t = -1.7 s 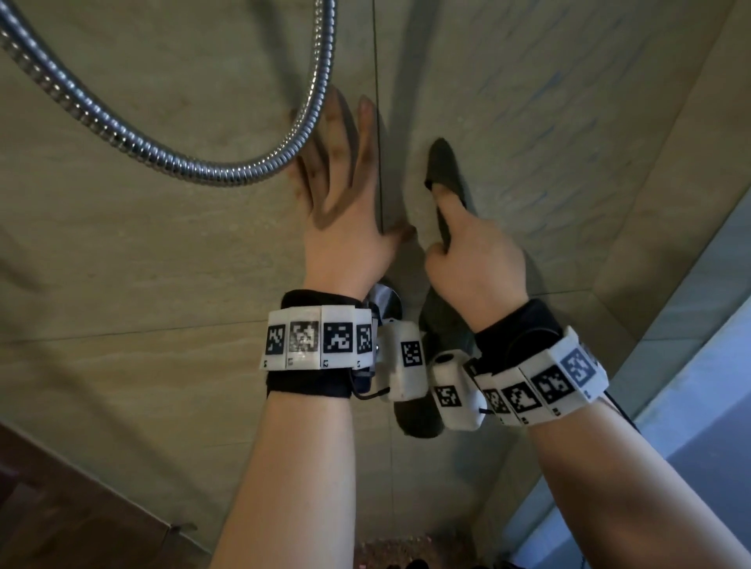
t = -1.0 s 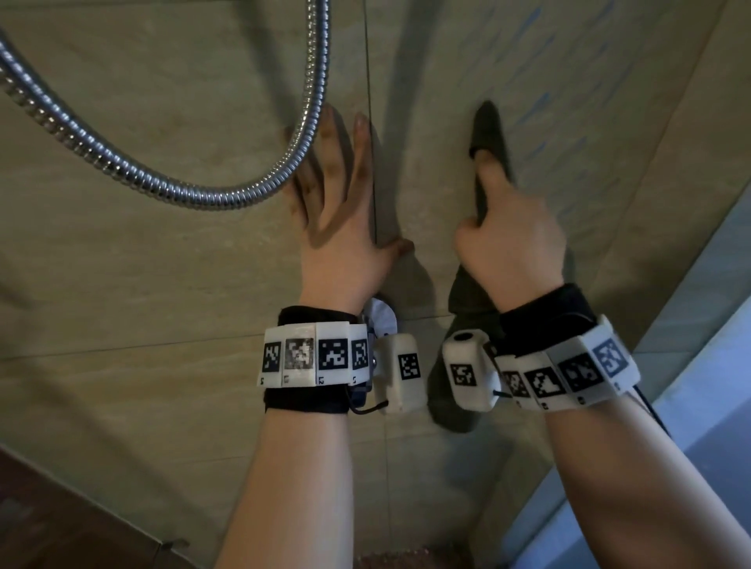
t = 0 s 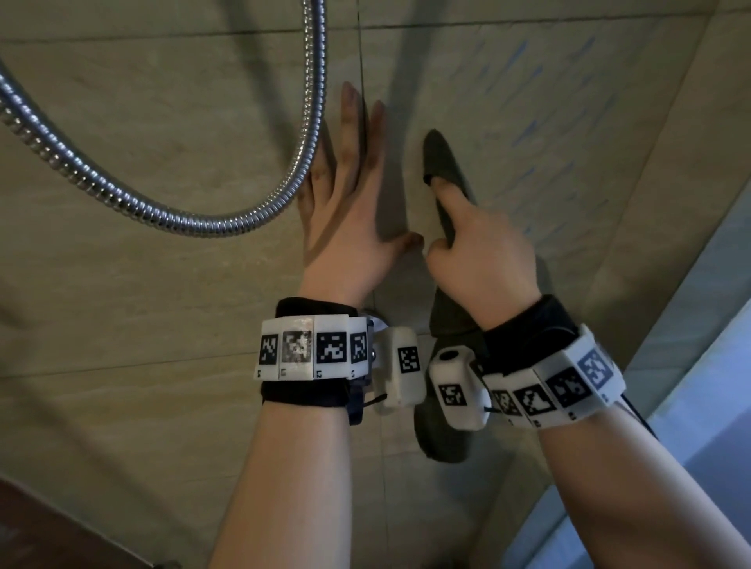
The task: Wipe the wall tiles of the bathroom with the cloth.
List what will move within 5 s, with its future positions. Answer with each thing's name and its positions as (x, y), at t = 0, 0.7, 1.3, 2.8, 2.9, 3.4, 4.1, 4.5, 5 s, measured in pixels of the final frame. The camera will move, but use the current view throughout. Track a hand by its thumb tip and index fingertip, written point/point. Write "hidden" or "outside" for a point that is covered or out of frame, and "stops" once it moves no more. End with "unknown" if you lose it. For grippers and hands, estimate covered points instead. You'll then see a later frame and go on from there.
dark green cloth: (446, 225) (476, 173) (480, 148) (464, 389) (466, 394) (521, 402) (491, 346) (489, 348) (524, 329)
left hand: (421, 238)/(368, 107) (423, 215)/(353, 65) (422, 213)/(352, 60) (417, 278)/(426, 228) (422, 280)/(428, 247) (488, 299)/(493, 292) (492, 279)/(491, 283) (447, 250)/(453, 259) (463, 269)/(466, 274)
right hand: (432, 239)/(430, 164) (463, 188)/(469, 96) (462, 171)/(480, 68) (458, 330)/(458, 289) (457, 339)/(446, 306) (522, 326)/(491, 310) (510, 349)/(502, 341) (540, 360)/(507, 350) (598, 291)/(560, 247)

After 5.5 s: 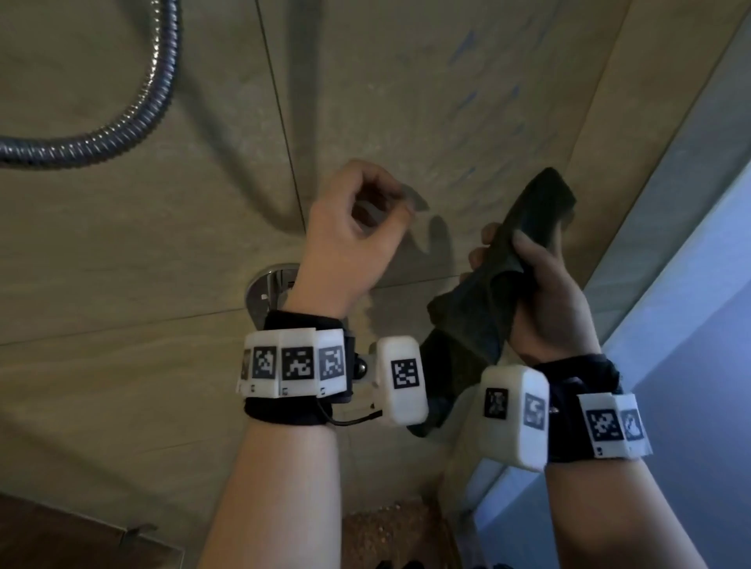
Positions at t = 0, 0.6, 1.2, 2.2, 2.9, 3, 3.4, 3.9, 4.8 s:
dark green cloth: (488, 293) (413, 285) (418, 258) (473, 295) (477, 294) (479, 288) (484, 281) (492, 284) (480, 282)
left hand: (406, 202)/(396, 190) (396, 214)/(339, 155) (394, 213)/(334, 161) (441, 229)/(335, 164) (448, 229)/(337, 166) stops
right hand: (506, 233)/(507, 207) (400, 311)/(405, 275) (399, 303)/(409, 254) (456, 305)/(506, 269) (462, 305)/(517, 267) (461, 300)/(514, 259) (469, 291)/(524, 252) (476, 288)/(529, 247) (466, 288)/(502, 235)

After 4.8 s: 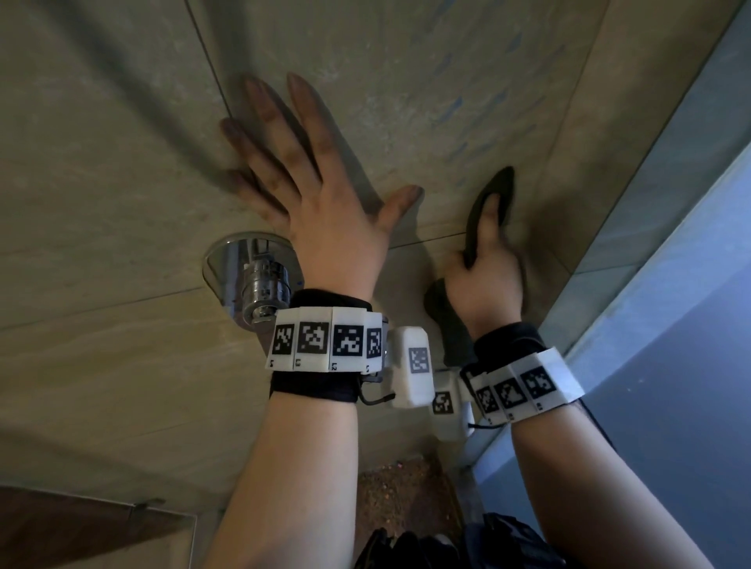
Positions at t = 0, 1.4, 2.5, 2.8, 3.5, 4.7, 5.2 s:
dark green cloth: (471, 241) (453, 252) (429, 246) (439, 234) (437, 223) (461, 203) (431, 226)
left hand: (431, 180)/(292, 107) (431, 180)/(291, 111) (418, 172)/(293, 108) (409, 166)/(295, 111) (390, 166)/(297, 110) stops
right hand: (455, 249)/(495, 185) (439, 261)/(465, 206) (416, 263)/(427, 198) (428, 244)/(443, 181) (425, 235)/(448, 166) (445, 222)/(485, 146) (418, 243)/(453, 172)

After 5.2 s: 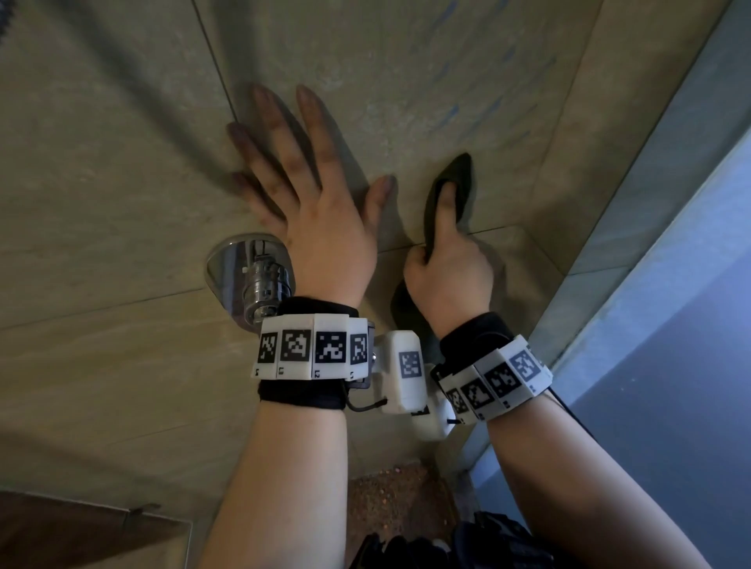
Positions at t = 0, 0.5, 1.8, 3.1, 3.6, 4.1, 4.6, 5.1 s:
dark green cloth: (429, 229) (485, 210) (418, 224) (429, 209) (437, 199) (439, 190) (436, 173) (425, 172)
left hand: (393, 170)/(297, 115) (392, 169)/(299, 114) (387, 177)/(308, 46) (386, 199)/(310, 49) (387, 200)/(311, 51) (387, 201)/(316, 50) (370, 179)/(278, 12) (371, 179)/(280, 14)
right hand: (417, 245)/(451, 176) (469, 219)/(532, 155) (401, 237)/(418, 168) (406, 219)/(433, 136) (414, 209)/(450, 127) (416, 200)/(447, 111) (419, 185)/(433, 104) (409, 189)/(426, 100)

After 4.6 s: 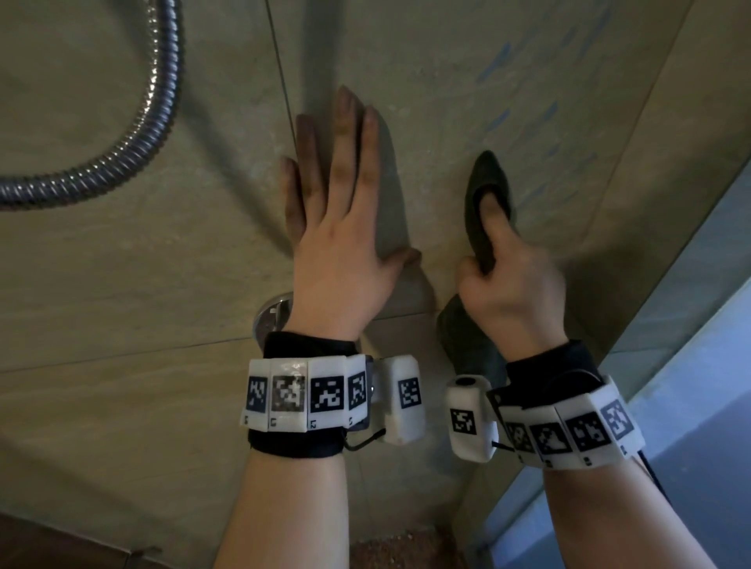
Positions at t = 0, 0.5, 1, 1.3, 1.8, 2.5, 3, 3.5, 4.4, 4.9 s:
dark green cloth: (480, 246) (469, 245) (454, 268) (458, 270) (460, 210) (447, 235) (452, 255) (462, 252) (468, 239) (463, 237)
right hand: (463, 257)/(480, 186) (454, 259)/(474, 183) (438, 280)/(448, 212) (434, 279)/(457, 208) (444, 224)/(456, 134) (428, 255)/(442, 166) (432, 269)/(455, 185) (444, 266)/(468, 180) (450, 255)/(475, 164) (446, 256)/(479, 160)

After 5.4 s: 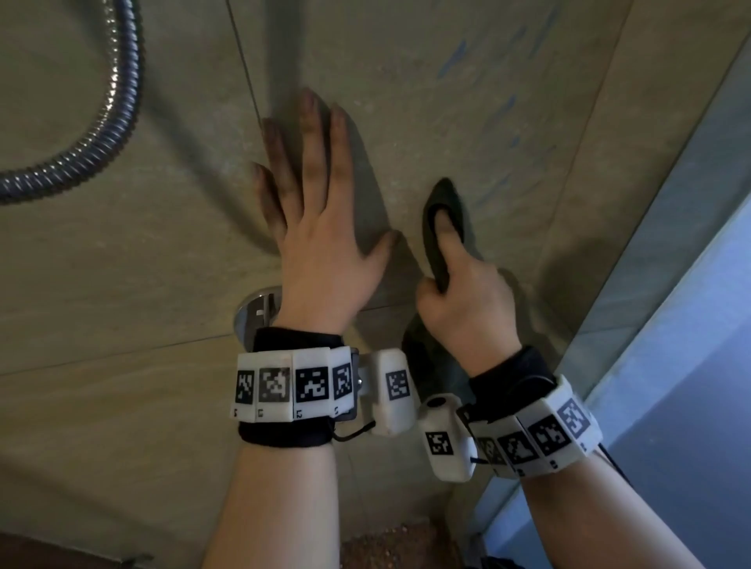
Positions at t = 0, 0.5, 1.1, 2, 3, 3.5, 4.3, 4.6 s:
dark green cloth: (437, 264) (459, 284) (458, 266) (478, 254) (486, 251) (486, 259) (501, 256) (505, 246)
left hand: (397, 227)/(324, 117) (431, 238)/(361, 138) (425, 243)/(361, 142) stops
right hand: (421, 279)/(439, 202) (442, 290)/(485, 228) (443, 275)/(477, 211) (459, 262)/(499, 195) (470, 261)/(505, 189) (469, 270)/(504, 201) (483, 265)/(542, 206) (487, 252)/(541, 193)

